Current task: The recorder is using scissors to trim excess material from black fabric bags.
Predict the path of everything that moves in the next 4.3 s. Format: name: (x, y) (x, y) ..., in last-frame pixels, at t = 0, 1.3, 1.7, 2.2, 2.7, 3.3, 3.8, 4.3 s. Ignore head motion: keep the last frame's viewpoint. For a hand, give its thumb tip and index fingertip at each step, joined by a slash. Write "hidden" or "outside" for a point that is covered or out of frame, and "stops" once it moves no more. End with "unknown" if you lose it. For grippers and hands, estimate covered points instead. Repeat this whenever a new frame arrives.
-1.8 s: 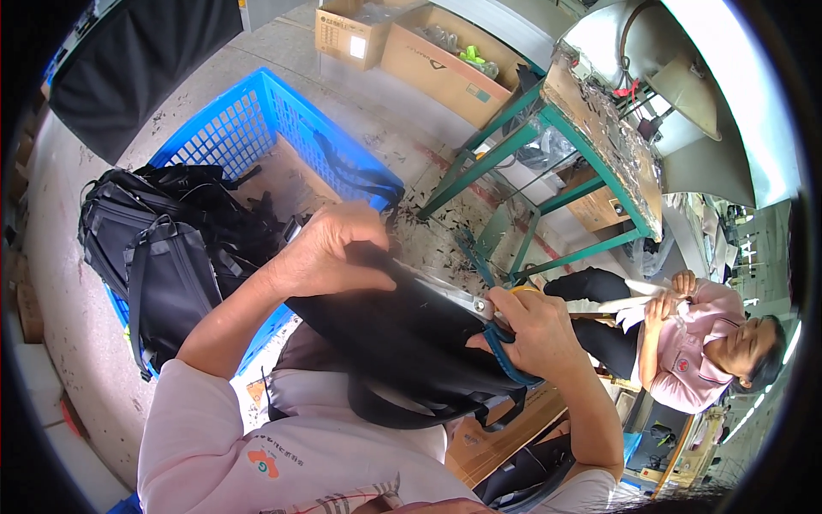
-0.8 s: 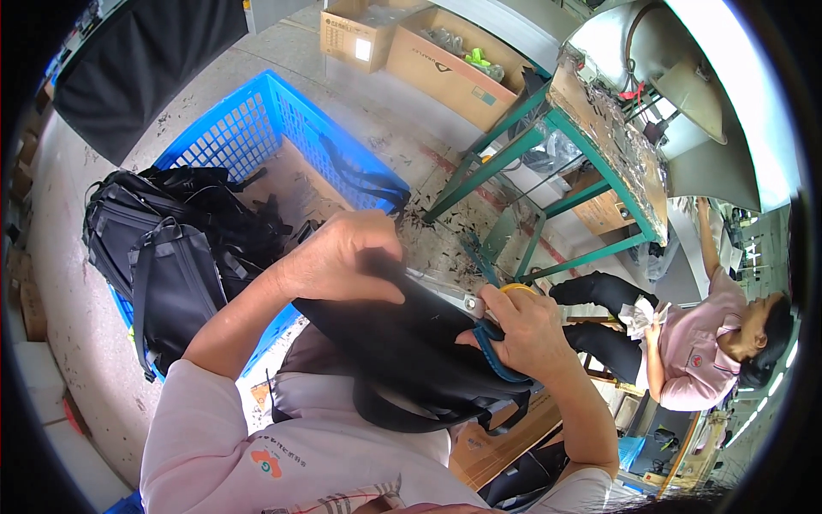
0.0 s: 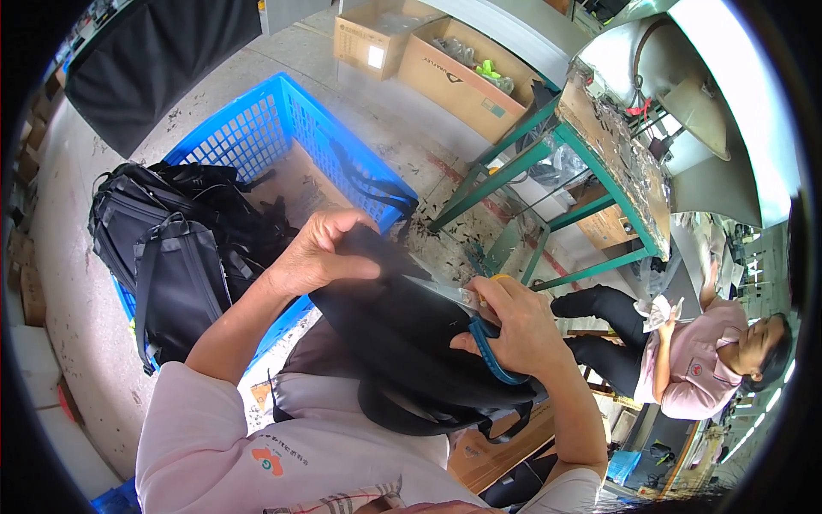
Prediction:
scissors with blue and yellow handles: (474, 308) (481, 302) (488, 311) (626, 509) outside (486, 387) (497, 383) (469, 377)
black fabric backpack: (408, 341) (427, 338) (427, 339) (565, 433) (542, 495) stops
black fabric backpack: (182, 285) (182, 285) (182, 285) (182, 285) (182, 285) (182, 285) (173, 279) (197, 299)
left hand: (377, 272)/(379, 249) (399, 278)/(390, 247) (427, 288)/(425, 252) (475, 277)/(489, 245) (397, 255)/(403, 237) (287, 275)/(285, 267) (196, 270)/(192, 260) (198, 268)/(200, 253)
right hand: (455, 343)/(478, 290) (456, 336)/(481, 287) (468, 341)/(491, 281) (593, 503)/(619, 494) outside (469, 398)/(485, 384) (481, 394)/(499, 374) (462, 382)/(477, 374)

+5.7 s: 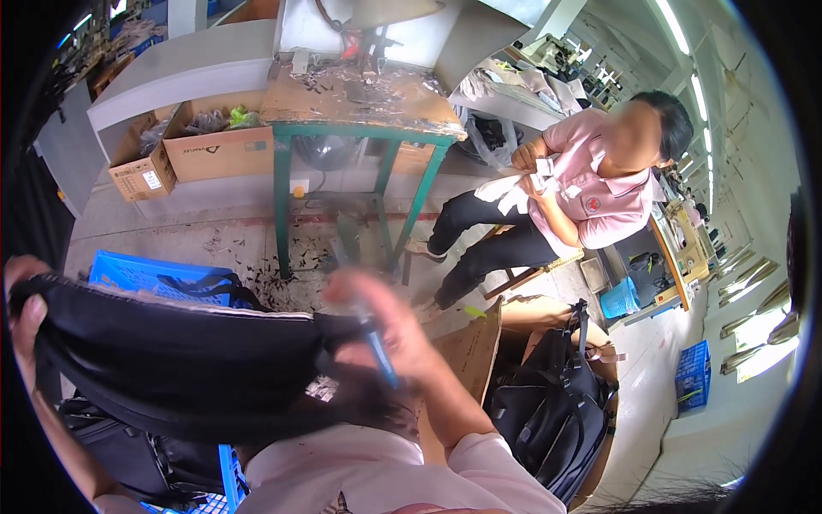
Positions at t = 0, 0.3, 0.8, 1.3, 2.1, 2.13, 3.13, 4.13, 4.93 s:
scissors with blue and yellow handles: (367, 324) (341, 351) (353, 365) (302, 383) (339, 369) (337, 369) (346, 400) (299, 361) (273, 352)
black fabric backpack: (186, 366) (229, 352) (259, 358) (183, 358) (222, 365) (221, 365) (226, 371) (173, 365) (159, 371)
left hand: (46, 302)/(39, 265) (138, 259)/(135, 250) (193, 273)/(193, 270) (93, 267)/(89, 263) (170, 283)/(169, 281) (169, 283)/(168, 281) (149, 292)/(148, 292) (152, 286)/(148, 287) (154, 291)/(153, 287)
right hand: (333, 354)/(340, 281) (315, 368)/(315, 338) (329, 377)/(333, 352) (286, 404)/(279, 371) (332, 398)/(336, 347) (332, 400)/(334, 349) (337, 425)/(343, 387) (292, 390)/(291, 341) (266, 383)/(272, 337)

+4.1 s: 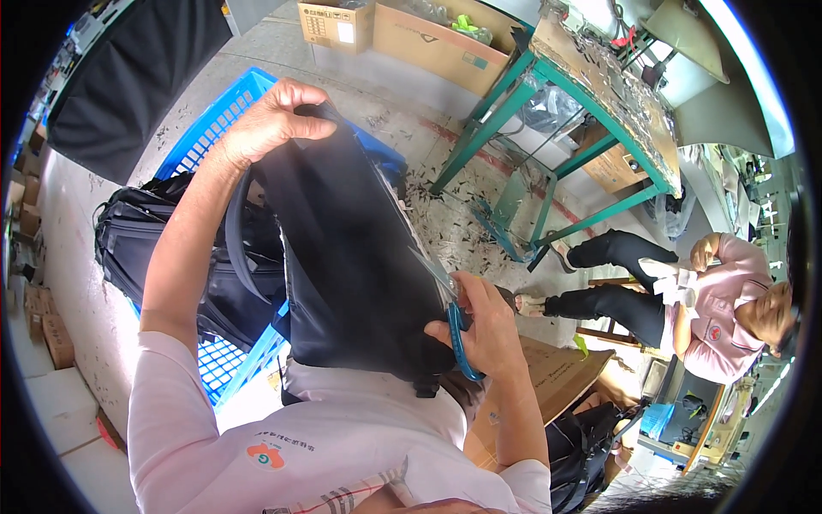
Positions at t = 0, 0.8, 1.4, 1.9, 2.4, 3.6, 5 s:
scissors with blue and yellow handles: (453, 305) (439, 284) (438, 270) (435, 270) (437, 266) (467, 253) (504, 225)
black fabric backpack: (353, 257) (350, 261) (351, 262) (350, 263) (349, 260) (385, 276) (408, 283)
left hand: (340, 133)/(331, 131) (338, 140)/(336, 134) (346, 144)/(340, 139) (340, 141)/(336, 137) (342, 137)/(336, 133) (393, 165)/(395, 155) (445, 186)/(443, 174)
right hand: (427, 329)/(456, 279) (412, 311)/(447, 266) (408, 296)/(445, 253) (406, 295)/(444, 245) (406, 287)/(441, 255) (436, 268)/(458, 232) (483, 254)/(512, 204)

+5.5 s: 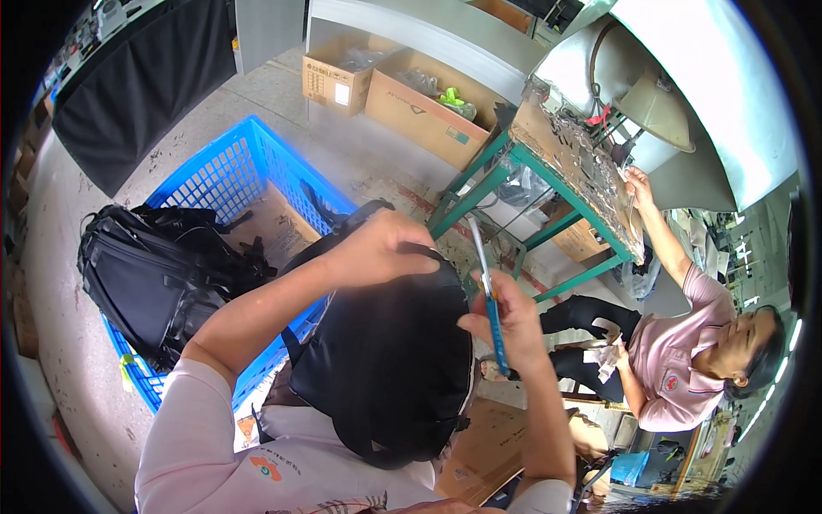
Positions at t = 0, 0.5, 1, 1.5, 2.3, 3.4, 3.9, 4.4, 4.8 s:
scissors with blue and yellow handles: (489, 293) (600, 324) (534, 364) (522, 346) (522, 357) (514, 362) (519, 361) (503, 387) (527, 388)
black fabric backpack: (388, 350) (440, 290) (389, 322) (404, 343) (401, 352) (406, 360) (402, 354) stops
left hand: (431, 271)/(428, 262) (397, 211)/(406, 197) (396, 282)/(424, 256) (409, 321)/(439, 294) (411, 337)/(437, 312) (305, 262)/(307, 252) (281, 243)/(299, 226) (296, 240)/(296, 201) (336, 244)/(345, 223)
right hand: (459, 320)/(475, 283) (555, 323)/(572, 295) (500, 379)/(535, 338) (501, 376)/(527, 330) (507, 378)/(527, 348) (485, 380)/(495, 348) (490, 378)/(499, 347) (475, 407)/(478, 369) (496, 412)/(522, 367)

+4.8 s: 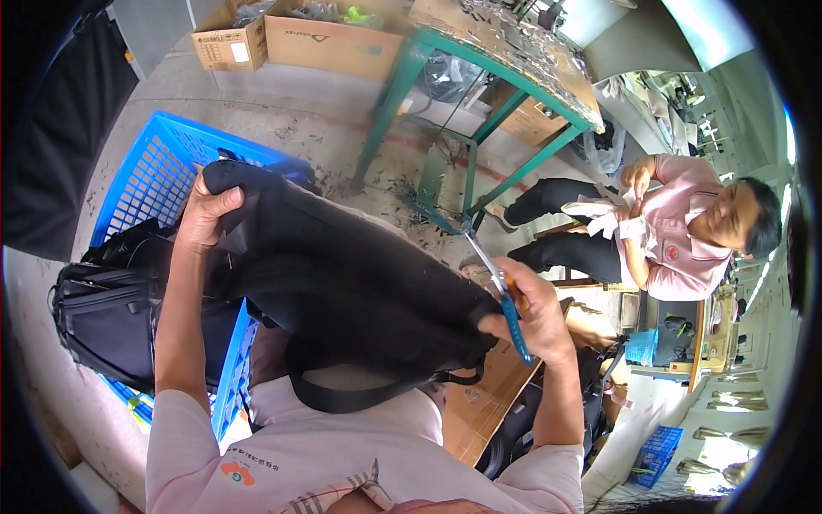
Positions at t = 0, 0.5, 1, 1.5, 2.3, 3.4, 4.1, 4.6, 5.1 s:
scissors with blue and yellow handles: (503, 290) (510, 308) (504, 305) (494, 303) (462, 285) (443, 272) (424, 259) (411, 251) (395, 246)
black fabric backpack: (353, 283) (350, 287) (343, 291) (341, 294) (327, 298) (321, 307) (313, 296) stops
left hand: (241, 196)/(248, 171) (235, 199)/(244, 172) (231, 201)/(241, 173) (227, 204)/(234, 172) (227, 221)/(243, 187) (238, 235)/(250, 201) (249, 232)/(262, 200) (256, 231)/(267, 194) (261, 235)/(270, 201)
right hand: (477, 327)/(490, 267) (500, 352)/(510, 287) (494, 339)/(505, 286) (477, 340)/(493, 288) (453, 320)/(468, 268) (434, 311)/(447, 259) (415, 295)/(428, 241) (403, 287)/(414, 235) (389, 283)/(398, 229)

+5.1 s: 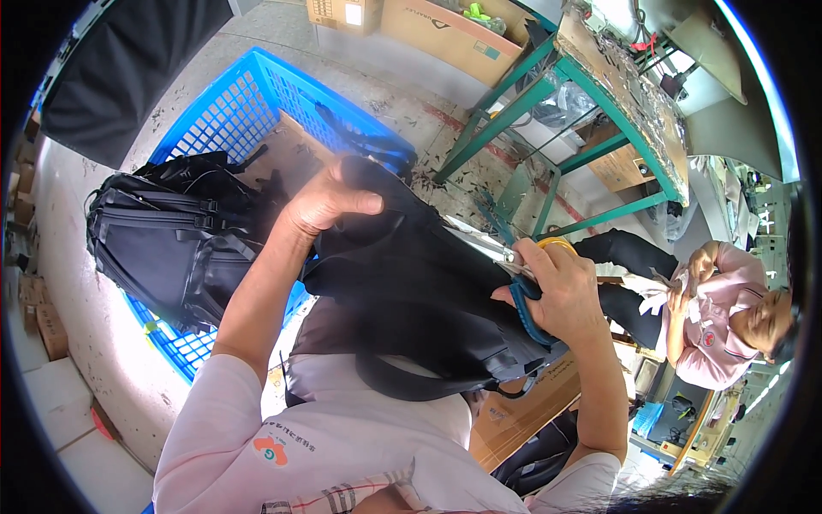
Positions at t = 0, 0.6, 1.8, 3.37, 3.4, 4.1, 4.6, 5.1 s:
scissors with blue and yellow handles: (512, 263) (531, 254) (625, 277) (544, 361) (555, 372) (516, 337) (494, 317) (494, 316)
black fabric backpack: (414, 289) (425, 292) (406, 203) (461, 296) (474, 307) hidden hidden hidden
left hand: (381, 209)/(393, 176) (400, 219)/(408, 191) (268, 123)/(280, 114) (406, 251)/(416, 232) (408, 263)/(419, 244) (535, 410)/(548, 386) (190, 225)/(190, 220) (142, 206)/(128, 200)
right hand: (495, 296)/(522, 248) (500, 285)/(528, 235) (582, 286)/(612, 249) (518, 367)/(531, 335) (522, 378)/(539, 347) (543, 510)/(561, 502) (476, 322)/(489, 301) (478, 332)/(494, 316)

